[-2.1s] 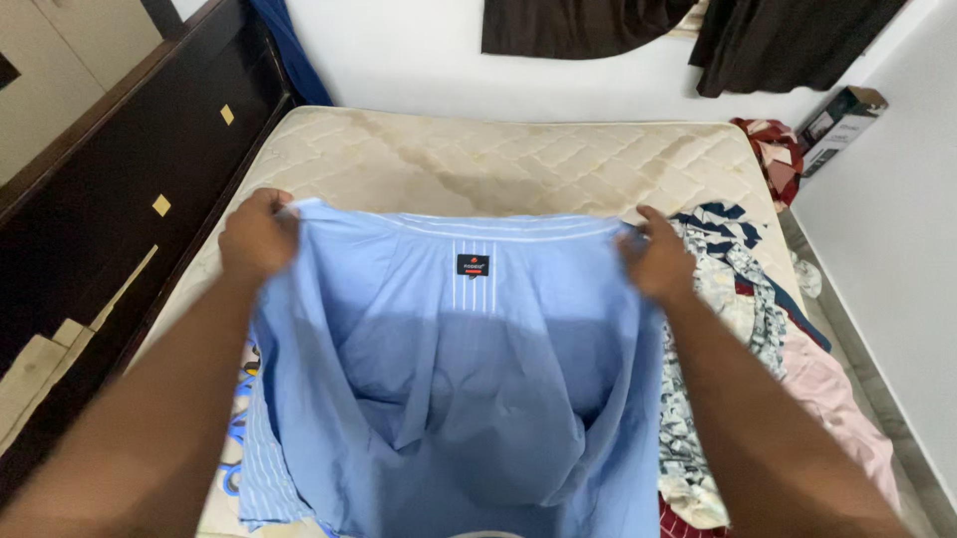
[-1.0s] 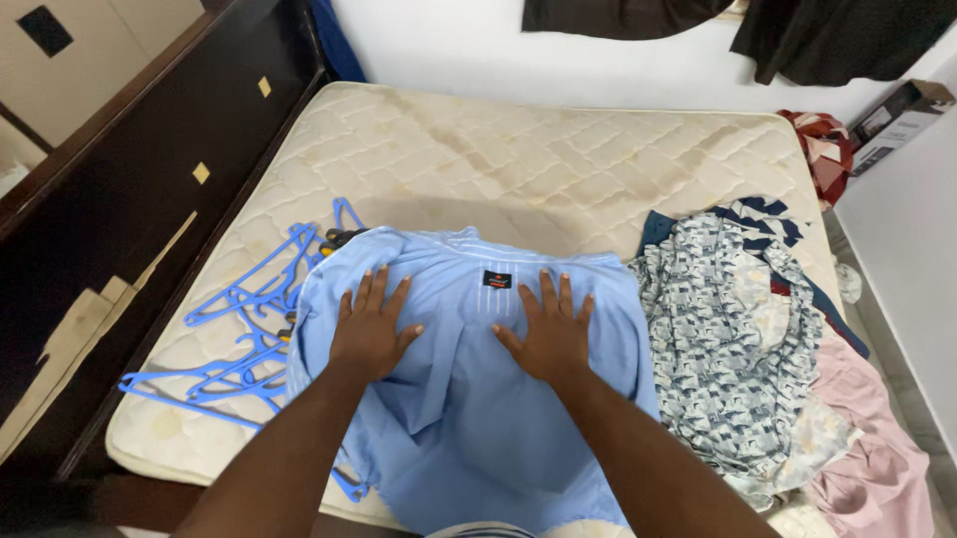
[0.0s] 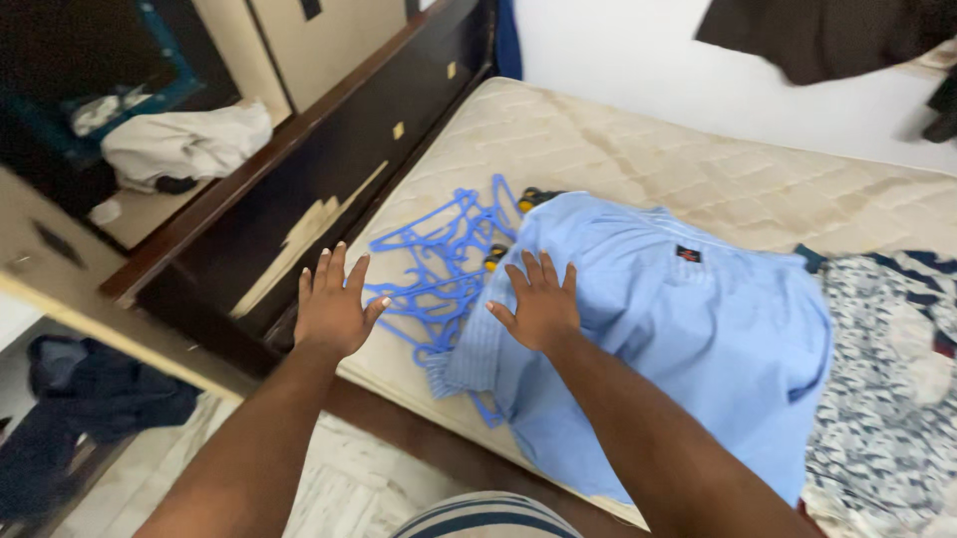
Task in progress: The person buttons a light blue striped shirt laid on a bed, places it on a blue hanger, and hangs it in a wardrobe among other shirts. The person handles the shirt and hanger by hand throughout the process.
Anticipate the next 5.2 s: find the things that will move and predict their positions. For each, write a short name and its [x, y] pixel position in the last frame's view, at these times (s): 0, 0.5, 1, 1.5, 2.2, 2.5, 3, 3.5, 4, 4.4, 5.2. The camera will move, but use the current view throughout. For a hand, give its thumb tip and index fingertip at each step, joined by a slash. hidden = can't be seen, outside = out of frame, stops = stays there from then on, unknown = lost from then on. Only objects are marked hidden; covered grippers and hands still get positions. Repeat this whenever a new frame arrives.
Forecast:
blue plastic hanger: [426, 230] [426, 230] [426, 230] [426, 230] [426, 230] [426, 230] [426, 230] [426, 230] [426, 230] [443, 204] [527, 124]
left hand: [387, 300]/[363, 255] [296, 323]/[263, 283] [294, 254]/[265, 216] [336, 194]/[319, 159] [376, 178]/[372, 148] [379, 192]/[380, 164] [392, 216]/[395, 194] [409, 235]/[418, 205] [402, 234]/[417, 209] [405, 218]/[411, 198] [469, 176]/[468, 148]
right hand: [491, 306]/[512, 266] [420, 322]/[428, 282] [415, 254]/[426, 218] [440, 202]/[455, 171] [462, 209]/[485, 188] [448, 223]/[471, 205] [448, 229]/[470, 216] [451, 252]/[474, 243] [453, 266]/[474, 255] [448, 264]/[470, 252] [476, 161]/[472, 170]

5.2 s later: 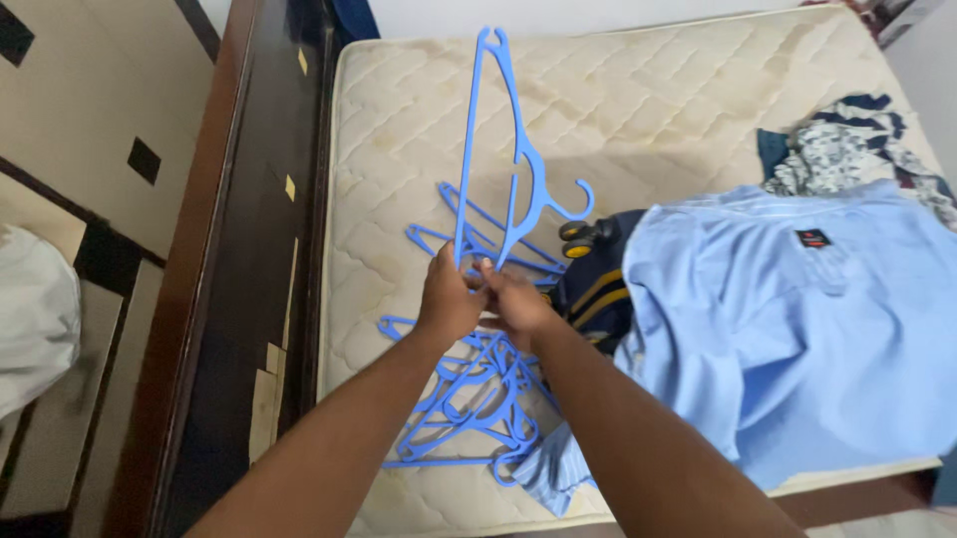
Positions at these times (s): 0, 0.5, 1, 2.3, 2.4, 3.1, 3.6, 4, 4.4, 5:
light blue striped shirt: [785, 329] [785, 329] [785, 329] [785, 329] [746, 349] [765, 336] [760, 319] [751, 312] [781, 312] [778, 326]
blue plastic hanger: [499, 161] [506, 239] [651, 328] [816, 323] [807, 293] [727, 238] [729, 227] [738, 226] stops
left hand: [487, 288]/[455, 242] [465, 226]/[456, 228] [579, 296]/[546, 253] [740, 335]/[712, 295] [675, 290]/[638, 261] [645, 206]/[627, 213] [738, 263]/[731, 243] [734, 253]/[726, 246] [725, 249]/[719, 240] [731, 258]/[725, 249]
right hand: [488, 264]/[473, 268] [604, 310]/[584, 304] [792, 430]/[787, 416] outside [955, 377]/outside [846, 289]/[857, 224] [844, 222]/[848, 194] [878, 221]/[872, 232] [935, 204]/[936, 211] [915, 259]/outside

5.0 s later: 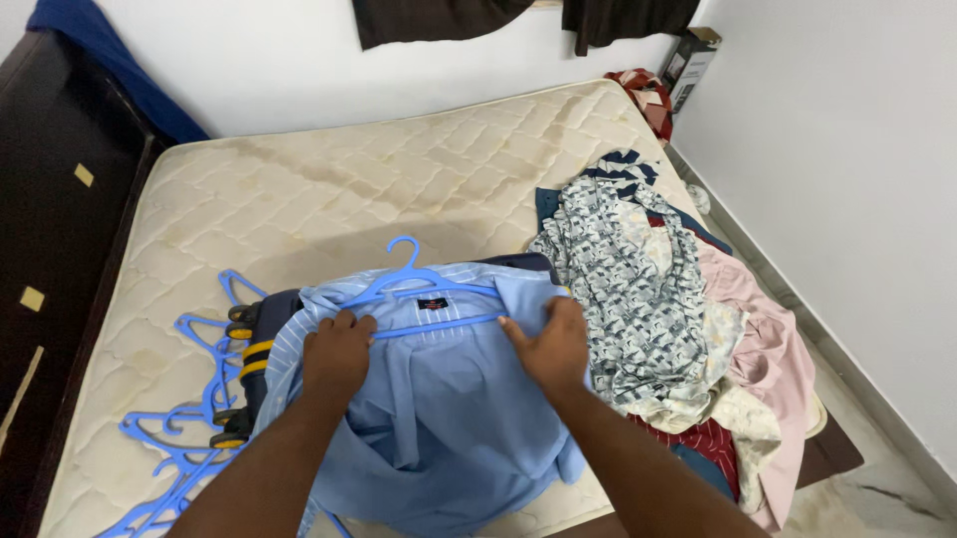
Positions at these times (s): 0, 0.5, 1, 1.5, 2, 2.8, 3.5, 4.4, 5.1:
light blue striped shirt: [441, 396] [438, 400] [434, 398] [427, 401] [422, 398] [428, 391] [426, 387] [412, 398] [427, 399]
left hand: [371, 338]/[369, 330] [364, 340]/[370, 328] [362, 341]/[368, 333] [361, 343]/[371, 332] [363, 322]/[344, 297] [349, 312]/[342, 300] [349, 299]/[330, 277] [392, 285]/[381, 271] [327, 365]/[300, 353]
right hand: [503, 324]/[545, 308] [504, 323]/[522, 309] [531, 298]/[543, 313] [459, 302]/[463, 284] [437, 314]/[476, 278] [502, 275]/[494, 281] [448, 306]/[467, 279] [450, 301]/[466, 280] [455, 299]/[472, 279]

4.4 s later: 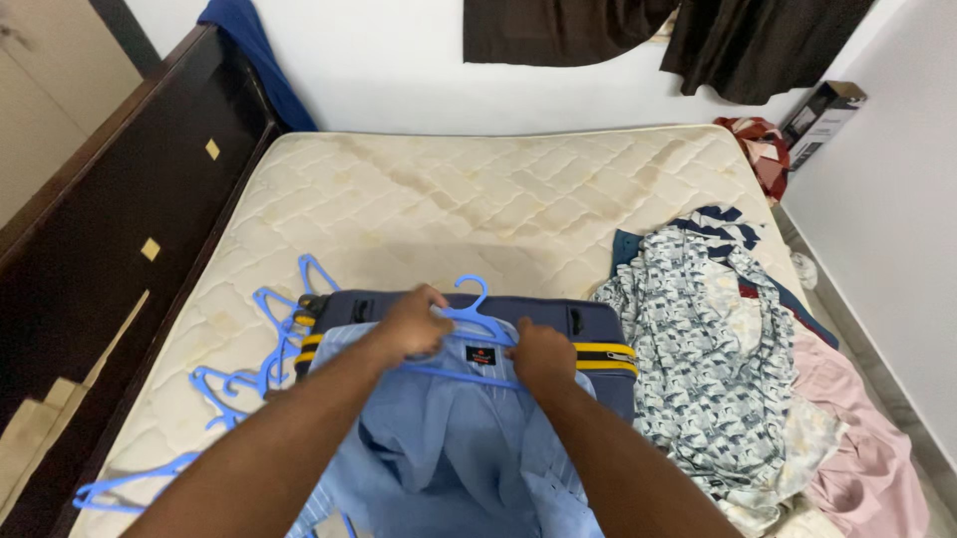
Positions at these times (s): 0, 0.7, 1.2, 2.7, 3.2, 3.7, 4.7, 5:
light blue striped shirt: [449, 441] [467, 453] [447, 459] [445, 441] [435, 446] [431, 441] [450, 444] [453, 449]
blue plastic hanger: [467, 341] [472, 348] [481, 349] [441, 335] [442, 336] [440, 333] [454, 328] [454, 328]
left hand: [449, 328]/[442, 310] [369, 401]/[347, 382] [509, 478]/[498, 472] [416, 372]/[415, 364] [419, 379]/[412, 355] [410, 368]/[411, 355] [465, 396]/[461, 401] [465, 403]/[463, 407]
right hand: [505, 354]/[526, 335] [511, 354]/[533, 336] [512, 356]/[533, 336] [466, 417]/[488, 394] [462, 422]/[474, 429] [469, 391]/[477, 399] [480, 395]/[477, 393] [478, 392]/[477, 385]

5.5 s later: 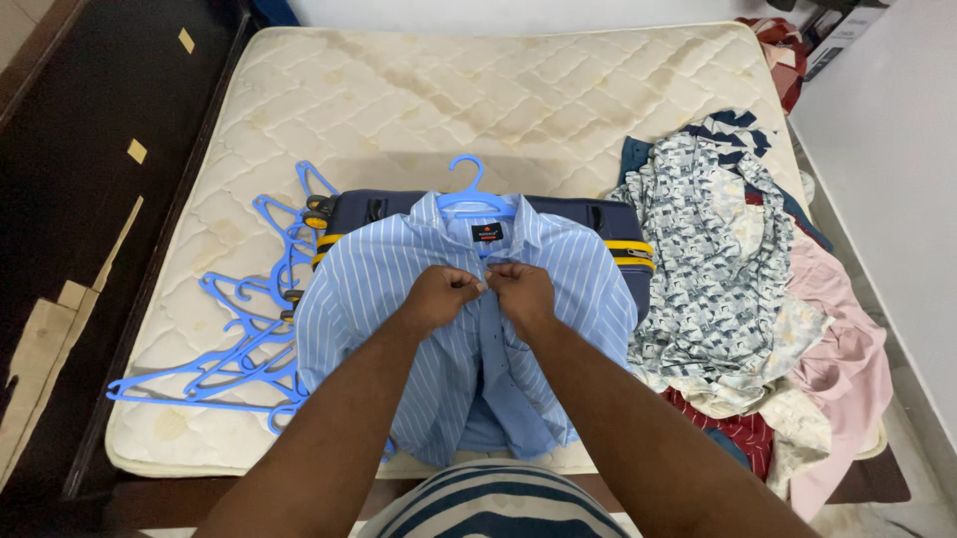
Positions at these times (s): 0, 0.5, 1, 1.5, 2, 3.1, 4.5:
light blue striped shirt: [467, 326] [464, 327] [468, 326] [467, 325] [469, 327] [468, 331] [474, 307]
left hand: [482, 287]/[480, 298] [480, 287]/[475, 296] [479, 286]/[473, 300] [480, 293]/[473, 296] [474, 288]/[472, 302] [474, 291]/[470, 301] [327, 198]/[326, 210]
right hand: [488, 276]/[490, 273] [495, 292]/[487, 279] [487, 289]/[490, 281] [488, 295]/[488, 282] [474, 302]/[490, 290] [482, 295]/[484, 293] [643, 216]/[645, 229]

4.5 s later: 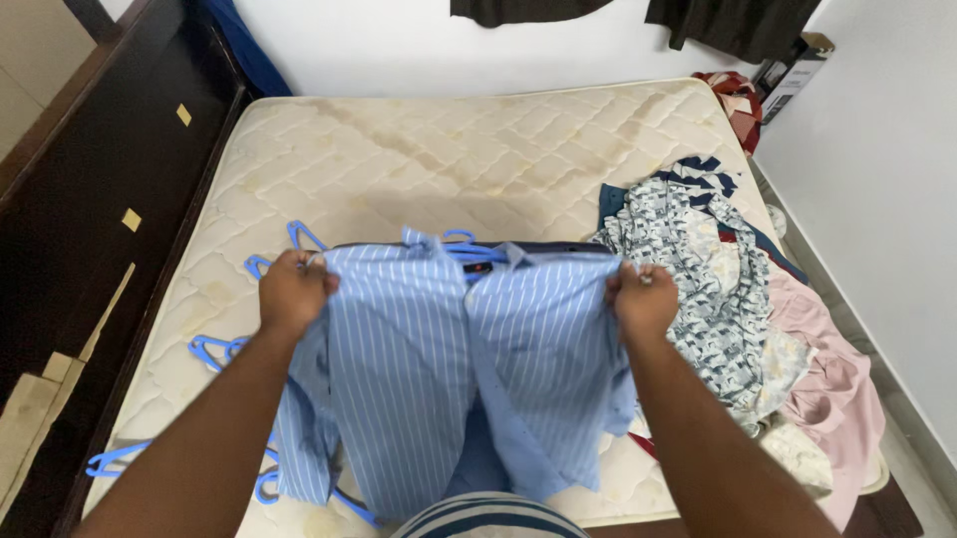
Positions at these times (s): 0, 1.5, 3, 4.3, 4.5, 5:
light blue striped shirt: [467, 359] [468, 336] stops
left hand: [321, 259]/[320, 270] [478, 316]/[468, 322] [473, 312]/[474, 324] [467, 308]/[453, 290] stops
right hand: [625, 262]/[628, 275] [492, 315]/[495, 327] [493, 316]/[479, 316] [477, 312]/[478, 312] stops

